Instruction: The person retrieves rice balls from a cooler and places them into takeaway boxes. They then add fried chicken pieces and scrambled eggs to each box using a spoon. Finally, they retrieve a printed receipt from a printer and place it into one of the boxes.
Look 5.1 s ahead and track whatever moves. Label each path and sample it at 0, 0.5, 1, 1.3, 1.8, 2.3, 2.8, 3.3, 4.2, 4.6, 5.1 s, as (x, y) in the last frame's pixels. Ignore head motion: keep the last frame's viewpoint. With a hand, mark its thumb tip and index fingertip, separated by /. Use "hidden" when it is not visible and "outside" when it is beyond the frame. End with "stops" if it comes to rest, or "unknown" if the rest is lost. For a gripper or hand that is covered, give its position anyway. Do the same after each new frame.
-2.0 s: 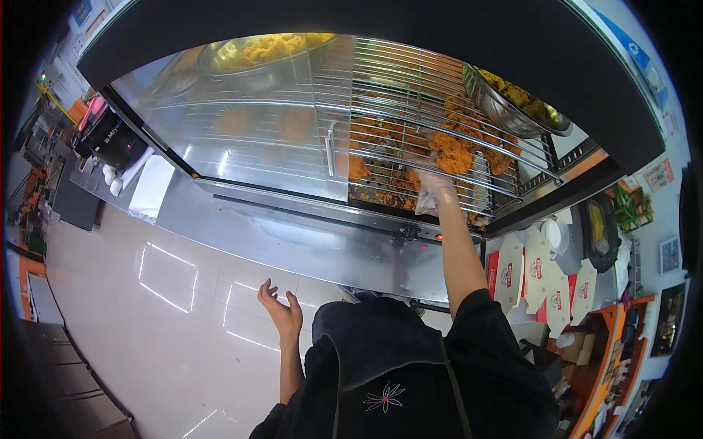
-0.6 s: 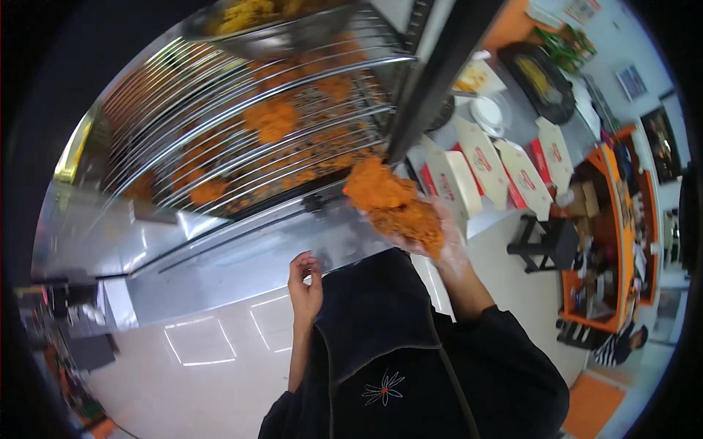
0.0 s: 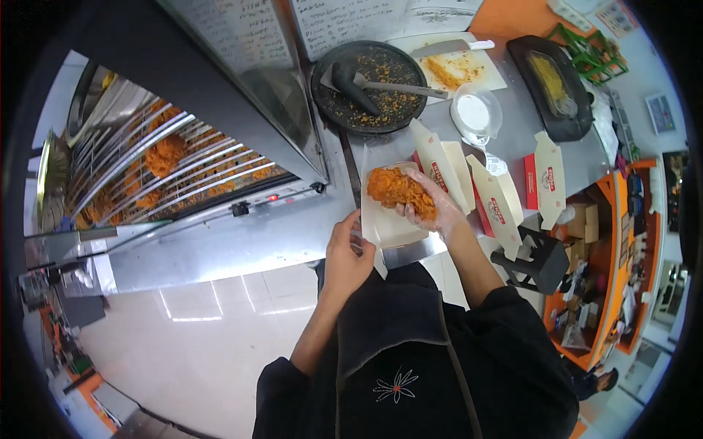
rounded fried chicken piece: (387, 184) (394, 179) (374, 189) (372, 189) (394, 184) stops
craggy fried chicken piece: (417, 201) (428, 203) (404, 200) (426, 217) (415, 211) (436, 214) (495, 153) (432, 164) hidden hidden hidden
left hand: (368, 242)/(357, 210) (365, 242)/(358, 213) (366, 241)/(358, 211) (369, 237)/(359, 208) (363, 239)/(355, 211) (355, 234)/(352, 207) (452, 203)/(425, 169) (435, 202)/(419, 167) (263, 278)/(260, 262) (238, 323)/(235, 315) (229, 314)/(228, 306)
right hand: (412, 173)/(397, 183) (423, 178)/(414, 183) (407, 214)/(396, 178) (417, 221)/(405, 202) (416, 228)/(412, 196) (439, 192)/(410, 185) (491, 154)/(474, 138) (434, 173)/(422, 163) (201, 227)/(184, 209) (171, 211)/(169, 173) (217, 102)/(236, 76)

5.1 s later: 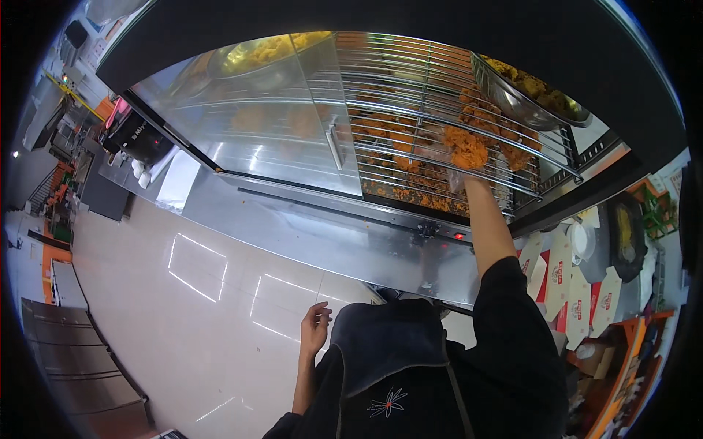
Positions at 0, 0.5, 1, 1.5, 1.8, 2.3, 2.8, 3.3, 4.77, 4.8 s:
oblong fried chicken piece: hidden hidden hidden (413, 159) (390, 171) (566, 297) (597, 297) (572, 319) (568, 290) (569, 291)
triangular fried chicken piece: hidden hidden hidden (412, 173) (392, 191) (580, 332) (608, 315) (585, 335) (575, 316) (575, 318)
left hand: (325, 312)/(326, 305) (336, 316)/(337, 308) (340, 317)/(340, 308) (343, 318)/(342, 309) (348, 309)/(351, 299) (454, 314)/(458, 309) (587, 296)/(584, 276) (564, 309)/(577, 284) (590, 268)/(585, 258) (590, 268)/(585, 258)
right hand: (449, 133)/(466, 124) (437, 135)/(454, 126) (372, 152)/(385, 134) (410, 170)/(418, 161) (400, 187)/(408, 175) (589, 335)/(577, 310) (616, 315)/(602, 302) (592, 335)/(577, 324) (574, 317)/(574, 303) (574, 321)/(573, 308)

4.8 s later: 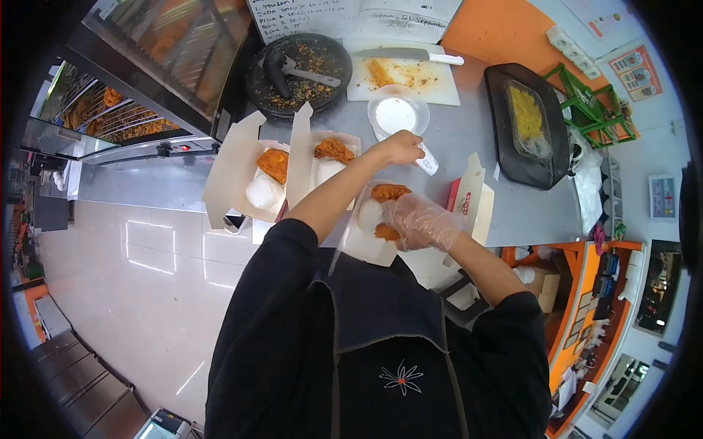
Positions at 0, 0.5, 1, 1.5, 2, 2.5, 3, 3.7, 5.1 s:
triangular fried chicken piece: (388, 232) (514, 196) (470, 191) (483, 193) (483, 193) (483, 193) (483, 193) (483, 193) hidden
printed paper receipt: (425, 159) (420, 158) (414, 161) (413, 157) (410, 158) (411, 162) (395, 170) (397, 157) hidden
left hand: (423, 156)/(421, 145) (410, 149)/(403, 139) (406, 156)/(398, 143) (405, 150)/(398, 139) (403, 153)/(397, 141) (403, 158)/(399, 144) (371, 176)/(376, 168) (392, 178)/(393, 177) (334, 228)/(331, 225)
right hand: (391, 236)/(388, 216) (515, 195)/(511, 186) (474, 193)/(474, 196) (398, 198)/(399, 190) (398, 207)/(398, 196) (419, 214)/(421, 202) (457, 215)/(454, 209) (430, 214)/(427, 206) (344, 159)/(348, 148)

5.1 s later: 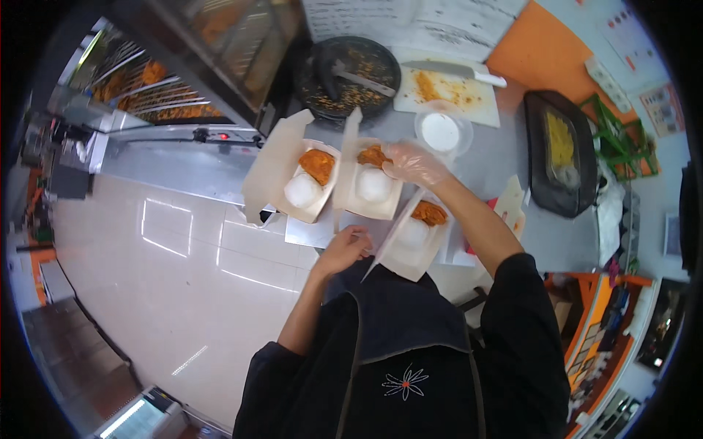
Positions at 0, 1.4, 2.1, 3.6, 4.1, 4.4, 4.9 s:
sliding glass door: hidden (93, 114) (93, 114) (93, 114) (93, 114) (93, 114) (91, 98)
clear plastic glove: hidden (303, 220) (152, 153) (125, 100) (161, 76) (156, 94) (202, 179)
left hand: (370, 236)/(366, 232) (301, 206)/(296, 206) (157, 171)/(159, 172) (214, 267)/(217, 265) (214, 263)/(217, 261) (167, 217)/(171, 214) (125, 117)/(116, 104)
right hand: (386, 169)/(390, 157) (304, 206)/(309, 191) (176, 153)/(187, 132) (135, 97)/(128, 92) (164, 78)/(172, 68) (174, 100)/(174, 97) (235, 201)/(226, 182)

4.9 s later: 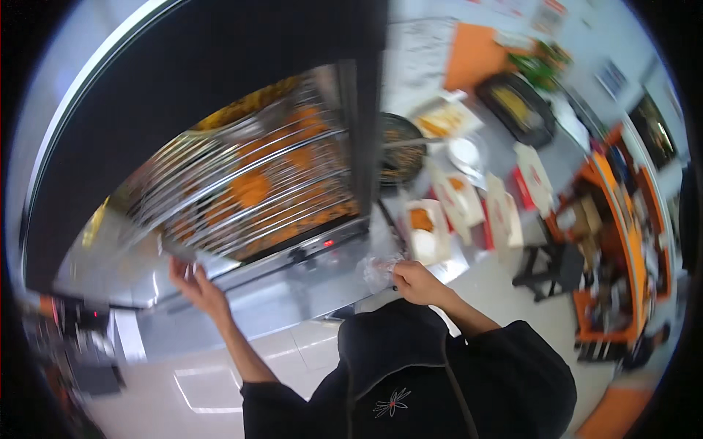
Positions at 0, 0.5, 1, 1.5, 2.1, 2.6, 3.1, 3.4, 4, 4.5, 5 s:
sliding glass door: (132, 255) (202, 212) (288, 184) (542, 144) hidden hidden hidden hidden hidden hidden hidden
black mesh food cover: (516, 108) (516, 108) (516, 108) (516, 108) (516, 108) (517, 115) (522, 101) (547, 87) stops
crumpled clear plastic wrap: hidden hidden (537, 121) (537, 121) (537, 121) (537, 121) (537, 121) (537, 121) (537, 121) (537, 117) (546, 101)
clear plastic glove: (377, 271) (485, 261) (538, 218) (542, 181) (460, 134) (472, 117) stops
left hand: (197, 268)/(173, 256) (273, 226)/(249, 206) (306, 203)/(276, 189) (521, 190)/(529, 183) (456, 138)/(448, 131) (506, 135)/(497, 146) (553, 105)/(550, 105) (568, 96)/(557, 94) (572, 116)/(562, 107) (536, 149)/(533, 146) (521, 113)/(519, 115)
right hand: (398, 278)/(381, 268) (493, 263)/(486, 252) (537, 224)/(531, 214) (556, 186)/(536, 181) (557, 163)/(551, 160) (552, 124)/(549, 123) (558, 135)/(549, 136) (546, 150)/(542, 140) (539, 120)/(536, 119) (532, 115)/(530, 116) (539, 128)/(535, 126)

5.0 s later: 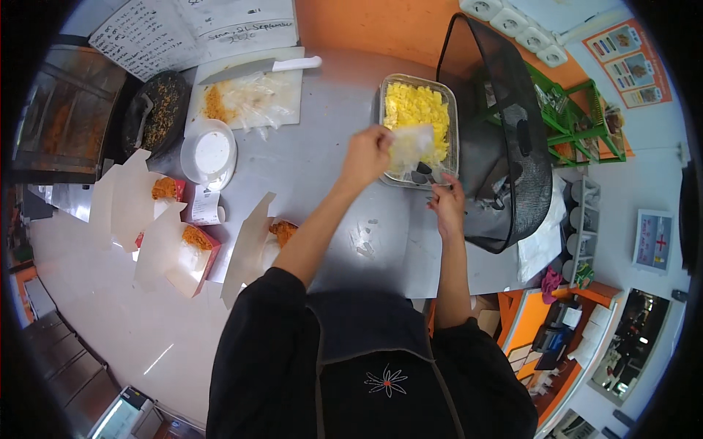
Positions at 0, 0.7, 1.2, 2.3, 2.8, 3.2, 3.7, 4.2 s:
red and white takeaway box: (264, 254) (264, 254) (264, 254) (264, 254) (264, 254) (264, 254) (285, 244) (307, 216)
serving spoon: (428, 176) (430, 161) (416, 154) (412, 166) (428, 174) (430, 175) (430, 178) (312, 245)
crumpled clear plastic wrap: (411, 146) (306, 125) (326, 107) stops
left hand: (391, 137)/(388, 137) (333, 151)/(302, 131) (386, 166)/(377, 139) (396, 172)/(395, 147) (392, 184)/(391, 157) (295, 275)/(298, 270) (280, 283)/(254, 273) (300, 256)/(279, 241)
right hand: (436, 184)/(440, 175) (422, 185)/(428, 171) (416, 167)/(415, 162) (428, 168)/(430, 173) (438, 187)/(436, 191) (443, 186)/(439, 189) (445, 191)/(441, 191) (343, 255)/(330, 244)

